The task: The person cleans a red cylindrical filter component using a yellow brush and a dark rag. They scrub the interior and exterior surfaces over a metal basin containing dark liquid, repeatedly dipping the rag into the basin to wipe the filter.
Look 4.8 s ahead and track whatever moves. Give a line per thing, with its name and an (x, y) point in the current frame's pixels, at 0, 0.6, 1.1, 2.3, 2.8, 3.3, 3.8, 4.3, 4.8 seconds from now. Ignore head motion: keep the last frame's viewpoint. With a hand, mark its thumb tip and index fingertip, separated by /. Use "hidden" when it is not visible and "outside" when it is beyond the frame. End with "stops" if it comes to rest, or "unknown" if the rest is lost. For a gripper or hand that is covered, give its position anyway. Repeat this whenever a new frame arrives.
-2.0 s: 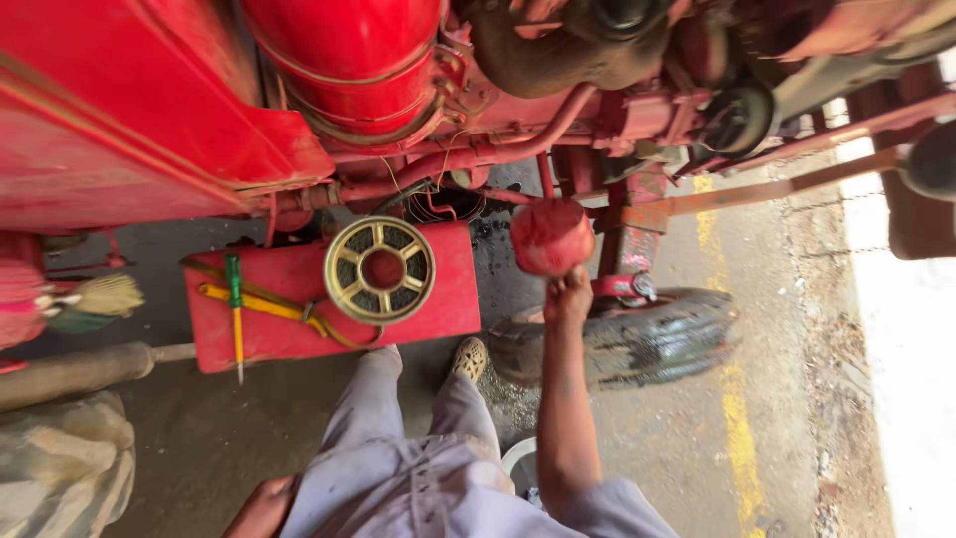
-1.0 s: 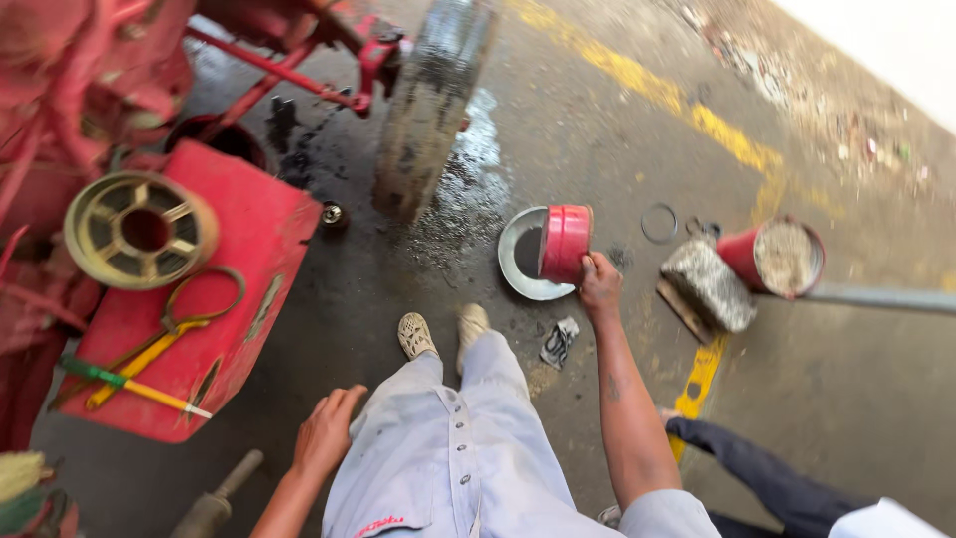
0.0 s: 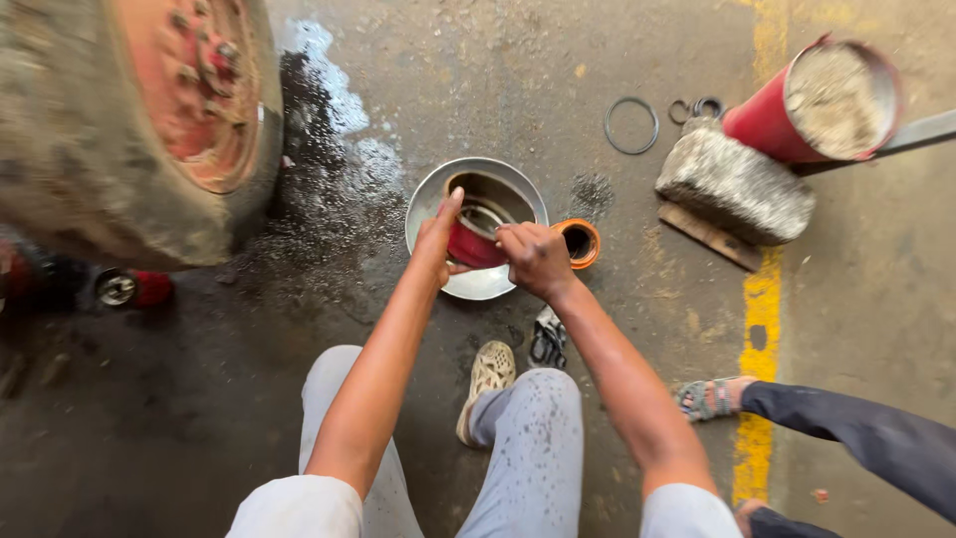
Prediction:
red cylindrical metal filter cup: (487, 221) (468, 205) (473, 216) (487, 266) (533, 244) (502, 219) (489, 213) (486, 250) (483, 240)
yellow screwdriver with green handle: hidden hidden hidden hidden hidden hidden (426, 215) (455, 226) (505, 206)
dark wet rag: hidden (493, 266) (505, 267) (512, 280) stops
left hand: (457, 198)/(461, 209) (448, 213)/(438, 199) (450, 230)/(442, 204) (446, 280)/(428, 259) unknown
right hand: (506, 241)/(502, 235) (498, 280)/(491, 260) (511, 263)/(509, 254) (526, 249)/(525, 259) (554, 237)/(555, 244) (527, 218)/(537, 227) (529, 209)/(529, 206) (519, 179)/(518, 169) (560, 184)/(563, 174)

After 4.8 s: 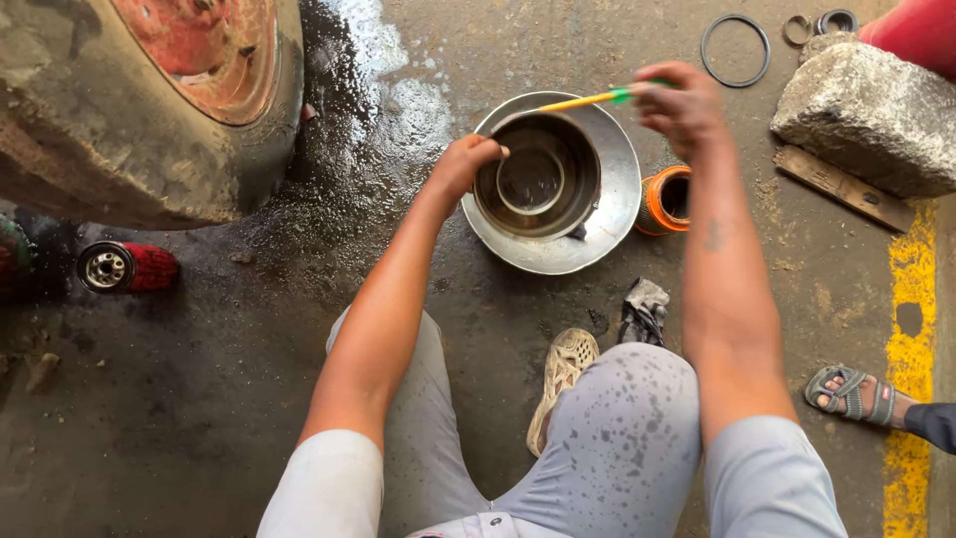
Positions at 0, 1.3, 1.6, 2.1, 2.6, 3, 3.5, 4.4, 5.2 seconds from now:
red cylindrical metal filter cup: (535, 175) (599, 157) (622, 172) (620, 173) (646, 191) (657, 193) (651, 232) (664, 260) (669, 242)
yellow screwdriver with green handle: (583, 102) (632, 194) (627, 198) (660, 208) (654, 239) (664, 227) (656, 253) (705, 281) (684, 286)
left hand: (503, 150)/(499, 152) (564, 149)/(566, 108) (578, 160)/(592, 124) (592, 143)/(590, 125) (623, 175)/(614, 139) (623, 193)/(624, 148) (634, 189)/(644, 177) (657, 224)/(670, 204) (652, 206)/(658, 191)
right hand: (637, 92)/(640, 79) (657, 225)/(654, 207) (646, 227)/(646, 209) (676, 237)/(676, 220) (669, 260)/(670, 249) (674, 254)/(678, 240) (675, 280)/(672, 261) (737, 299)/(729, 289) (690, 307)/(697, 296)

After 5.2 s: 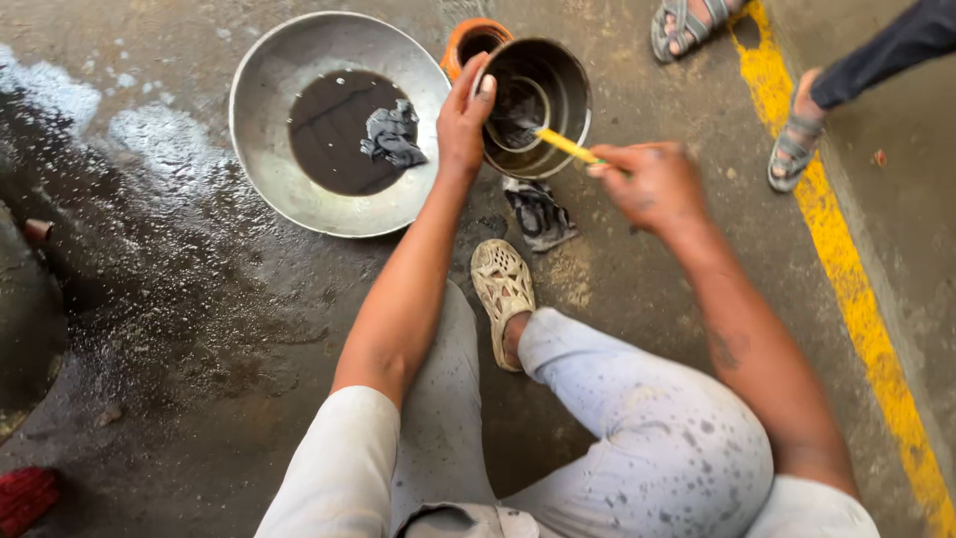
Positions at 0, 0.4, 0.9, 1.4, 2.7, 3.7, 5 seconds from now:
red cylindrical metal filter cup: (532, 108) (531, 100) (518, 100) (549, 105) (528, 92) (524, 104) (526, 86)
yellow screwdriver with green handle: (574, 149) (569, 136) (520, 131) (564, 126) (551, 107) (567, 113) (559, 139)
left hand: (491, 82)/(486, 57) (488, 74)/(486, 47) (471, 82)/(463, 58) (498, 77)/(498, 50) (481, 80)/(470, 54) (494, 79)/(479, 45) (499, 71)/(476, 40)
right hand: (592, 169)/(592, 150) (603, 156)/(596, 140) (552, 163)/(547, 144) (585, 158)/(582, 140) (565, 151)/(566, 156) (570, 163)/(568, 148) (573, 179)/(567, 163)

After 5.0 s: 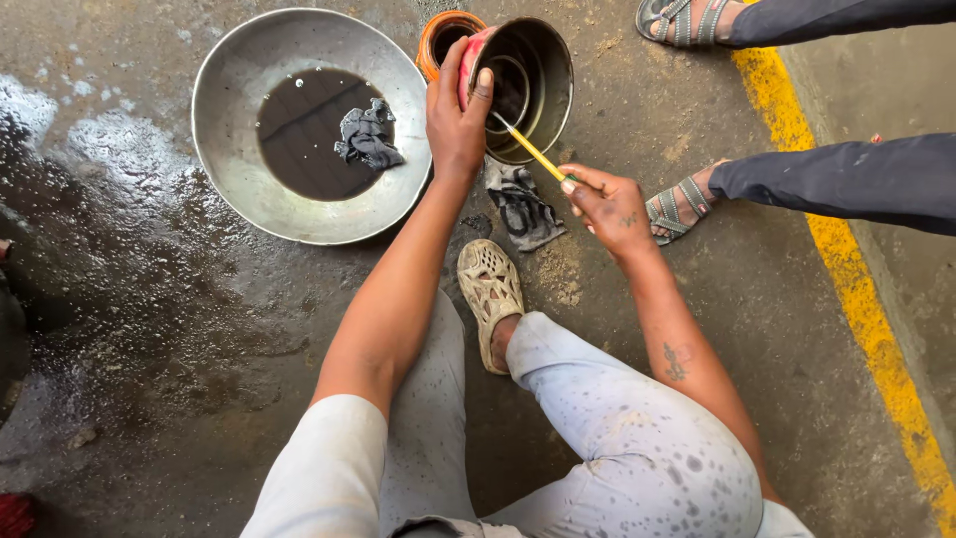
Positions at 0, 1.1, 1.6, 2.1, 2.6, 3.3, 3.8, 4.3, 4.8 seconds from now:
red cylindrical metal filter cup: (517, 90) (496, 78) (518, 100) (533, 140) (532, 142) (526, 140) (526, 142) (517, 147) (513, 155)
yellow screwdriver with green handle: (544, 161) (607, 182) (595, 227) stops
left hand: (487, 74)/(464, 40) (465, 63)/(438, 25) (498, 83)/(474, 37) (526, 111)/(507, 77) (527, 113)/(507, 78) (522, 111)/(503, 76) (532, 120)/(507, 81) (533, 123)/(504, 87) (535, 127)/(501, 99)
right hand: (566, 187)/(560, 169) (599, 225)/(602, 206) (560, 165)/(550, 140) (517, 168)/(507, 123) (509, 169)/(498, 119) (505, 182)/(478, 148) (482, 184)/(490, 132) (477, 180)/(474, 145) (489, 164)/(476, 141)

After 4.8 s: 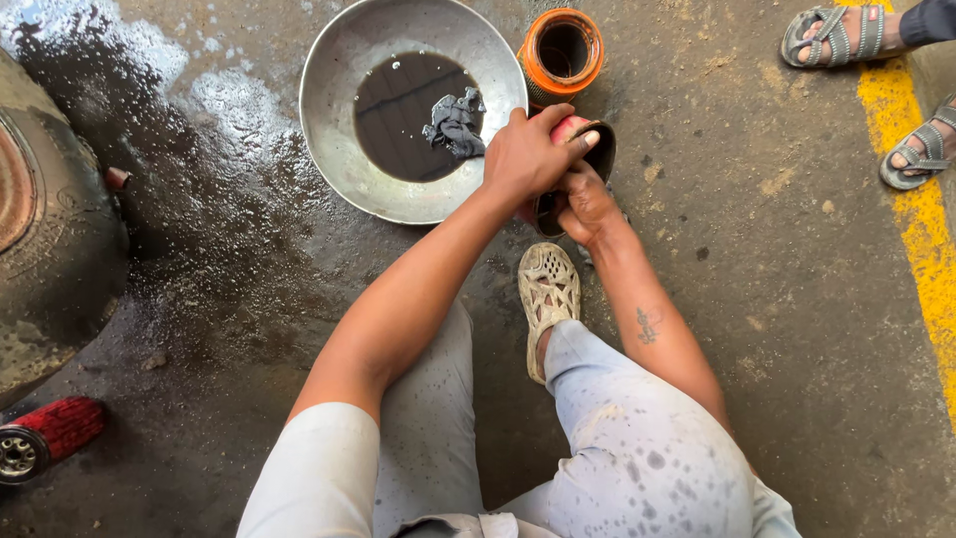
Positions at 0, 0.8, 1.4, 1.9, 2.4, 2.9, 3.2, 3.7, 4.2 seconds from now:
red cylindrical metal filter cup: (571, 164) (510, 212) (391, 212) (301, 310) (235, 397) (163, 517) outside (85, 529) (92, 478)
left hand: (596, 139)/(568, 107) (543, 156)/(524, 164) (371, 169)/(373, 148) (267, 275)/(255, 259) (171, 400)/(169, 390) outside outside outside (42, 518)/(12, 513)
right hand: (547, 171)/(539, 147) (527, 169)/(506, 173) (466, 114)/(456, 142) (85, 439)/(105, 441) outside (168, 377)/(174, 380) outside (6, 468)/(24, 470) (131, 451)/(83, 474)

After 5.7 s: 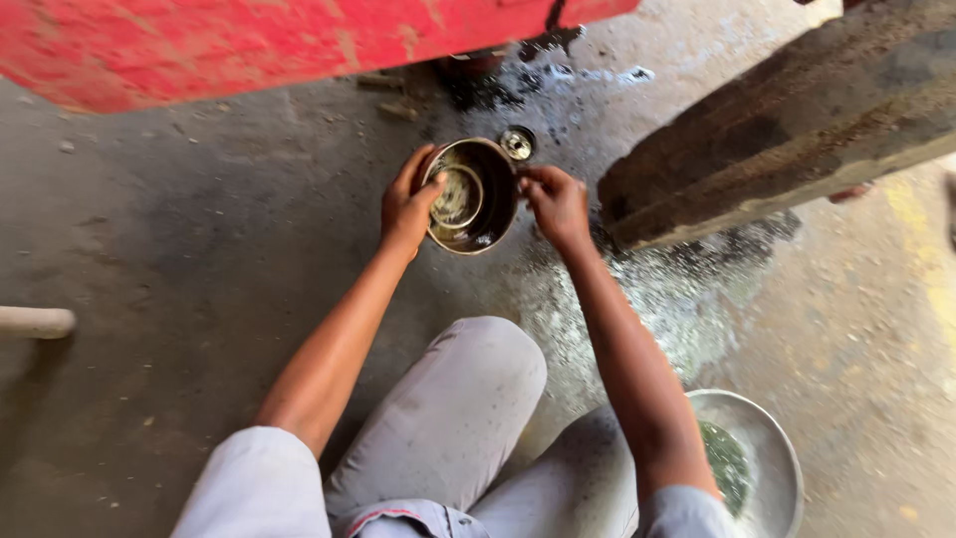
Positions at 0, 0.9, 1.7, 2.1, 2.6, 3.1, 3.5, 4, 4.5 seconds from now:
red cylindrical metal filter cup: (469, 196) (813, 295) outside outside outside outside outside (862, 503) (875, 407)
left hand: (444, 178)/(431, 151) (779, 273)/(808, 218) (865, 534)/(852, 510) outside/(842, 535) outside/(751, 534) outside outside/(845, 519) (889, 470)/(852, 437) (874, 366)/(838, 350)
right hand: (533, 177)/(527, 172) (886, 356)/(866, 323) outside outside outside outside outside (909, 535)/(916, 524) outside

